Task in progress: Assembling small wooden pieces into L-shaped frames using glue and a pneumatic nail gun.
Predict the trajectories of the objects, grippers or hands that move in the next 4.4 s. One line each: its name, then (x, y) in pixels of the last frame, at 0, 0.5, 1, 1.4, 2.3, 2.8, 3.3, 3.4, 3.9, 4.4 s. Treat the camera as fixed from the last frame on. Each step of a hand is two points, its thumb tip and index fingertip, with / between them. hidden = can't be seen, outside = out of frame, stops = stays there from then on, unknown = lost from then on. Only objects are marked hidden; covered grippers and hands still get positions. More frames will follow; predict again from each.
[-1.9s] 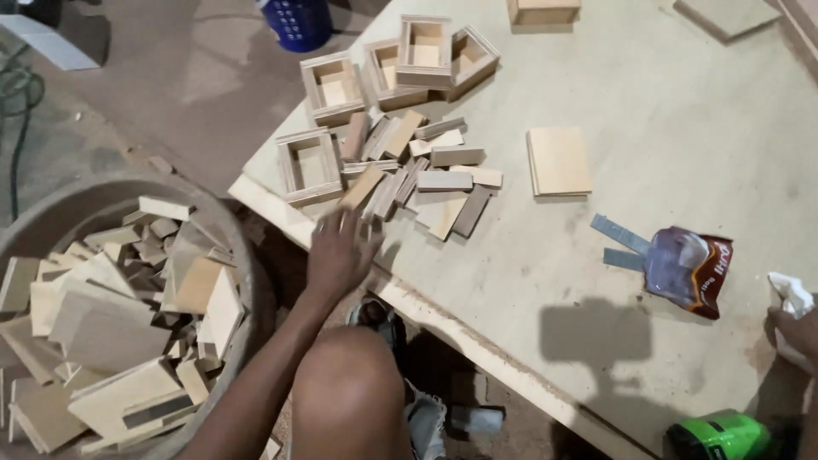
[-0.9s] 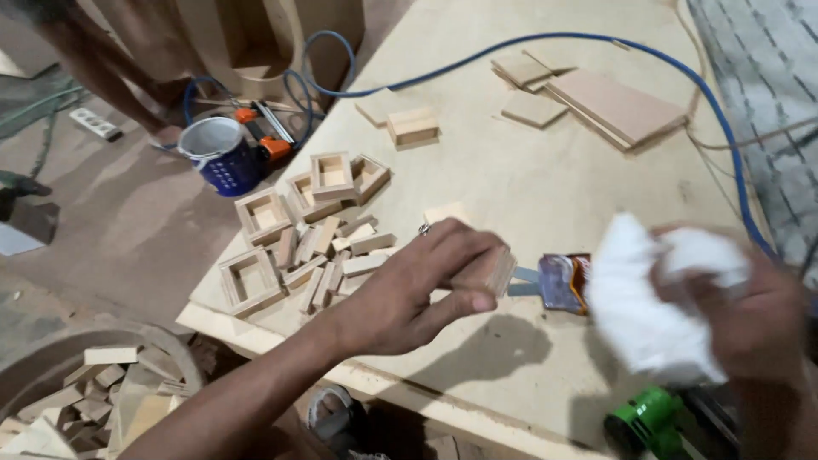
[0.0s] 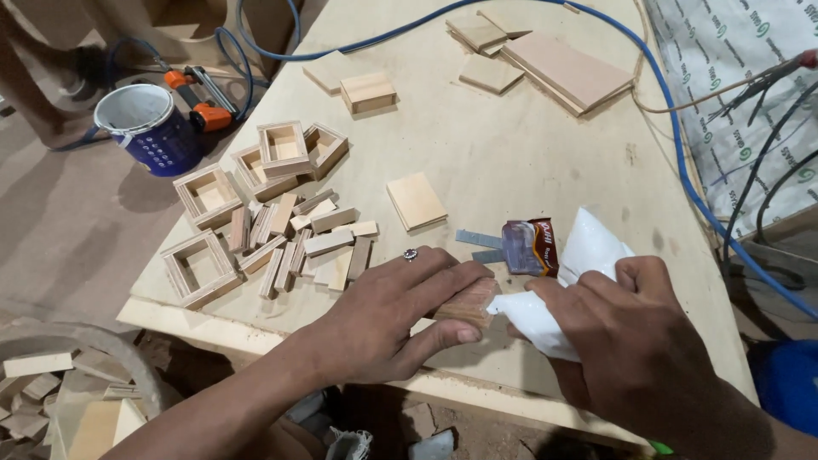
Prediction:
white plastic glue bag: (569, 284) (595, 268) (617, 276) stops
tan plywood strip: (463, 304) (397, 241) (410, 248) (489, 277) (520, 284) (528, 293) (530, 295) (530, 294) (462, 308) (452, 319)
pale plywood strip: (329, 241) (329, 241) (329, 241) (342, 235) (387, 212) (426, 247) (458, 260) (453, 256) (434, 277) (444, 299)
left hand: (468, 331)/(481, 270) (381, 212)/(417, 215) (398, 216)/(425, 223) (372, 252)/(370, 225) (371, 188)/(395, 215) (431, 261)/(435, 236) (454, 264)/(464, 247) (450, 256)/(462, 249) (440, 285)/(432, 267) (448, 317)/(447, 293)
right hand: (545, 337)/(531, 285) (580, 238)/(594, 247) (510, 239)/(474, 244) (507, 266)/(474, 266) (525, 293)/(519, 278) (545, 297)/(518, 282) (546, 302)/(519, 274) (545, 304)/(519, 277) (459, 323)/(471, 299) (450, 328)/(455, 305)

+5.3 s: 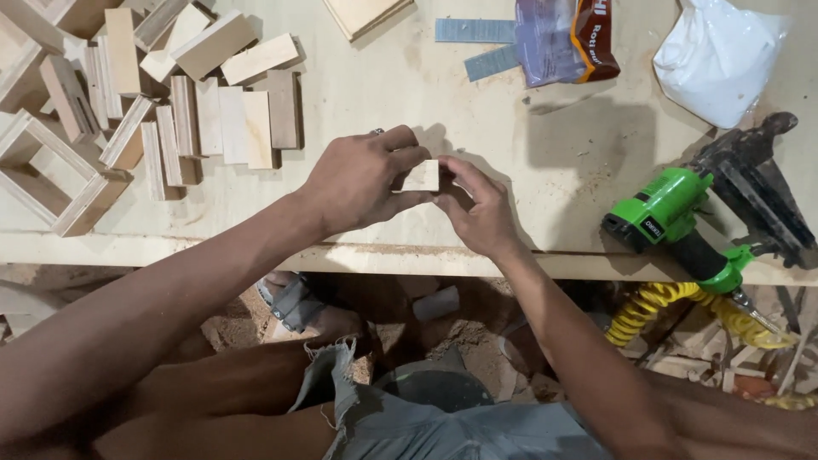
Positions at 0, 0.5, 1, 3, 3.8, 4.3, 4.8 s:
green pneumatic nail gun: (697, 220) (697, 220) (697, 220) (749, 159) (561, 131) (519, 142) (519, 147)
pale plywood strip: (419, 175) (423, 175) (423, 175) (439, 158) (425, 173) (431, 182) (436, 180)
left hand: (429, 200)/(419, 167) (428, 196)/(428, 163) (427, 197)/(432, 159) (442, 180)/(447, 148) (433, 196)/(425, 172) (438, 200)/(399, 194) (437, 192)/(405, 188)
right hand: (435, 192)/(437, 161) (434, 193)/(436, 159) (436, 193)/(437, 160) (725, 222)/(740, 125) (604, 222)/(602, 196) (570, 217)/(585, 203) (547, 216)/(559, 199)

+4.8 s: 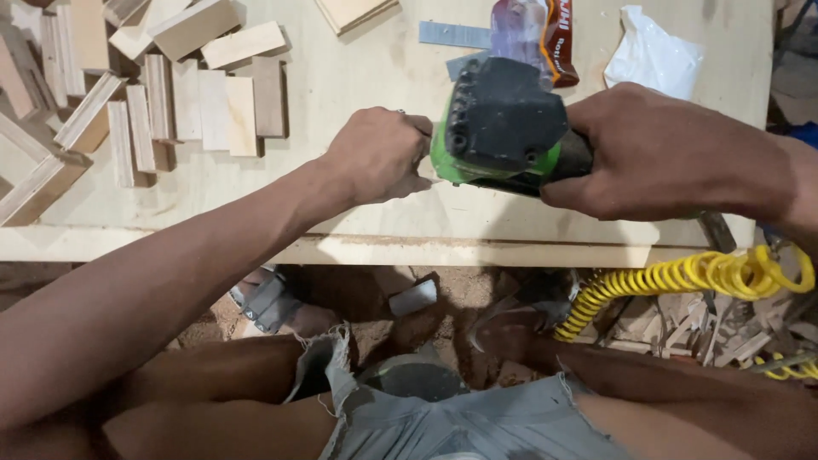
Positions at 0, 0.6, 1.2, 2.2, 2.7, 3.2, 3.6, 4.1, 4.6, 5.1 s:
white plastic glue bag: (653, 57) (653, 57) (653, 57) (653, 57) (652, 63) (641, 77) (629, 101) (591, 178) (556, 237) (582, 185)
green pneumatic nail gun: (511, 134) (524, 122) (522, 117) (555, 200) (572, 214) stops
tan plywood strip: hidden hidden hidden (399, 146) (413, 120) (408, 143) stops
pale plywood strip: (427, 169) (431, 166) (432, 165) (363, 156) (355, 147) (343, 143) (343, 143) hidden hidden hidden
yellowish plywood strip: (242, 116) (242, 116) (242, 116) (242, 116) (242, 116) (242, 116) (253, 101) (386, 137) (430, 175) (420, 143)
left hand: (427, 180)/(397, 176) (431, 174)/(415, 165) (425, 165)/(424, 153) (390, 131)/(382, 111) (385, 138)/(346, 97) (230, 76)/(192, 63) (279, 143)/(235, 102) (344, 153)/(357, 124) (397, 203)/(411, 153) (401, 173)/(417, 126)
right hand: (545, 191)/(552, 178) (563, 184)/(564, 159) (557, 175)/(570, 164) (534, 247)/(548, 183) (624, 67)/(682, 17) (635, 47)/(651, 46) unknown

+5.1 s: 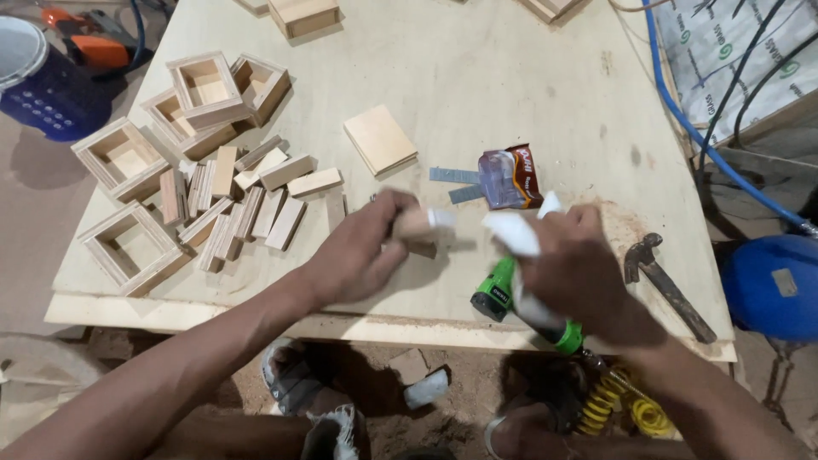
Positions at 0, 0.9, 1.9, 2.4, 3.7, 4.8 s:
white plastic glue bag: (530, 256) (607, 202) stops
tan plywood strip: (422, 248) (409, 227) (362, 266) hidden hidden hidden
pale plywood strip: hidden (372, 244) (357, 215) (385, 246) (397, 271) (396, 273)
yellowish plywood strip: (422, 224) (472, 219) (461, 239) (419, 252) (418, 271) (418, 271)
left hand: (411, 240)/(421, 216) (350, 243)/(393, 219) (381, 226)/(370, 222) (399, 268)/(395, 225) (417, 284)/(415, 255) (412, 283)/(412, 256)
right hand: (506, 258)/(516, 232) (485, 212)/(445, 192) (474, 249)/(468, 220) (423, 271)/(427, 240) (413, 282)/(410, 255) (413, 282)/(414, 257)

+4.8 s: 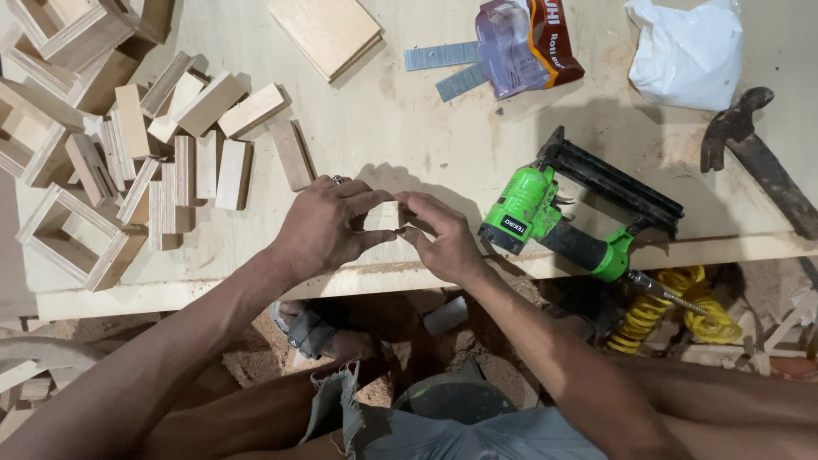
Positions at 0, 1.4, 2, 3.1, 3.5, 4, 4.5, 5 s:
green pneumatic nail gun: (573, 211) (573, 211) (573, 211) (566, 215) (469, 227) (424, 205) (419, 203) (476, 194)
pale plywood strip: (380, 217) (382, 216) (380, 216) (394, 209) (400, 213) (405, 209) (406, 210) (398, 218)
left hand: (394, 236)/(389, 201) (395, 233)/(392, 200) (393, 231)/(392, 198) (406, 231)/(404, 192) (411, 231)/(403, 197) (405, 229)/(391, 223) (406, 229)/(391, 223) (410, 227)/(402, 195)
right hand: (401, 227)/(396, 196) (402, 225)/(394, 193) (397, 263)/(397, 208) (563, 256)/(561, 212) (524, 272)/(516, 238) (493, 241)/(477, 202) (500, 228)/(507, 222) (549, 221)/(510, 140)

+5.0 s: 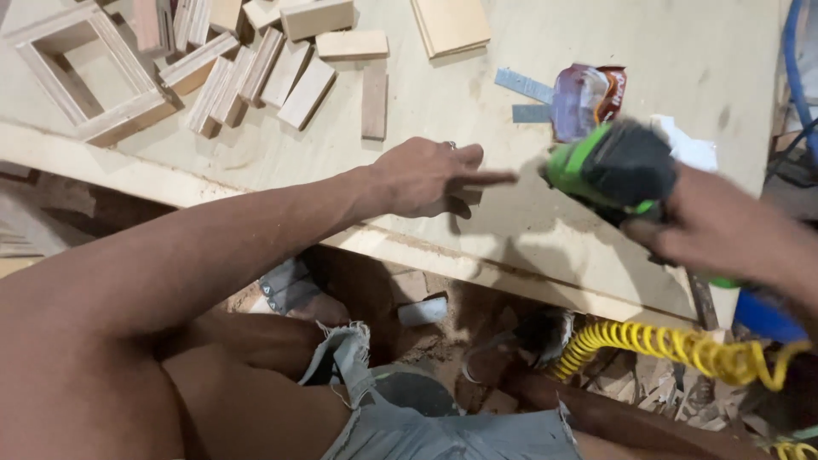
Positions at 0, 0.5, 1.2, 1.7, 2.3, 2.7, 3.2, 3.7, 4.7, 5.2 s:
white plastic glue bag: (685, 143) (685, 143) (685, 143) (683, 157) (715, 172) (657, 223) (665, 248) (622, 291) (600, 139) (600, 139)
green pneumatic nail gun: (620, 185) (631, 243) (641, 253) stops
tan plywood strip: hidden (418, 188) (426, 210) (413, 209) (513, 211) (502, 223) (509, 227) (526, 205) (416, 196) (475, 200)
pale plywood strip: (467, 195) hidden hidden (390, 176) hidden hidden hidden hidden (435, 186) (442, 189)
yellowish plywood strip: hidden (452, 148) (443, 156) (427, 147) (549, 135) (542, 146) (547, 147) (564, 108) (462, 174) (433, 166)
left hand: (477, 207)/(477, 177) (464, 131)/(435, 88) (410, 221)/(423, 150) (400, 226)/(411, 141) (473, 211)/(531, 108) (448, 217)/(509, 120) (472, 230)/(525, 107) (493, 216)/(528, 80) (399, 216)/(451, 170) (376, 130)/(356, 100)
right hand: (621, 235)/(605, 164) (580, 263)/(647, 200) (531, 209)/(525, 202) (648, 154)/(674, 140) (756, 128)/(726, 118) (588, 208)/(623, 198) (631, 227)/(648, 214) (574, 297)/(605, 264) (511, 187)/(520, 178) (442, 208)/(465, 189)

